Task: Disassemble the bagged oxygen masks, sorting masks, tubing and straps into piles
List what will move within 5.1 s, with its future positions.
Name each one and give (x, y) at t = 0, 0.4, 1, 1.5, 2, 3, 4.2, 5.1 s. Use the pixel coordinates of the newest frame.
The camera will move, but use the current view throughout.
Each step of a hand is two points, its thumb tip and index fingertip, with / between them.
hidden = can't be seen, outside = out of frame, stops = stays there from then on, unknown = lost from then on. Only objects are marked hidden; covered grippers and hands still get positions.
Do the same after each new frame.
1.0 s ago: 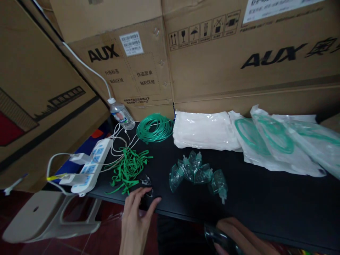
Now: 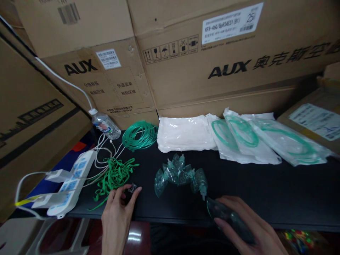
clear green oxygen mask: hidden (222, 185) (228, 179) (237, 190) stops
white and clear plastic pouch: (249, 139) (249, 139) (249, 139) (249, 139) (245, 134) (243, 120) (237, 137) (222, 141)
coiled green oxygen tubing: (243, 132) (243, 132) (243, 132) (243, 132) (242, 126) (237, 114) (232, 132) (235, 161)
clear green oxygen mask: hidden hidden hidden hidden hidden (256, 98) (249, 121) (253, 176)
left hand: (140, 189)/(130, 187) (167, 182)/(164, 170) (165, 172)/(165, 164) (222, 149)/(214, 149) (242, 119)/(234, 117) (220, 113)/(211, 106) (210, 105)/(211, 108) (194, 114)/(196, 118)

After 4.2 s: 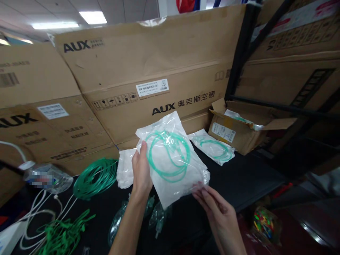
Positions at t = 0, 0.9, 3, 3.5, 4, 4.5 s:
white and clear plastic pouch: (172, 159) (169, 162) (146, 160) (146, 162) (143, 162) (143, 162)
coiled green oxygen tubing: (169, 155) (178, 177) hidden (212, 200) (204, 195) (179, 204)
clear green oxygen mask: (174, 147) (187, 186) hidden (216, 179) (211, 174) (218, 199)
left hand: (146, 141)/(152, 140) (143, 146)/(147, 149) (154, 138)/(153, 133) (161, 162)/(156, 152) (177, 208)/(173, 192) (168, 201)/(177, 207)
right hand: (205, 191)/(201, 185) (194, 177)/(188, 174) unknown

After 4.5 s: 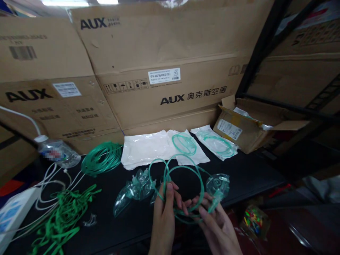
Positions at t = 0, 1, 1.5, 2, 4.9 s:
coiled green oxygen tubing: (180, 188) (220, 221) (222, 224) (222, 225) (91, 152)
clear green oxygen mask: (218, 187) (213, 188) (210, 181) (201, 175) hidden
left hand: (172, 183)/(178, 190) (216, 218)/(218, 210) (210, 205)/(214, 204) (199, 196)/(206, 194) (87, 143)/(92, 143)
right hand: (203, 208)/(201, 196) (211, 200)/(214, 179) (209, 196)/(212, 195) (198, 181)/(194, 181) unknown

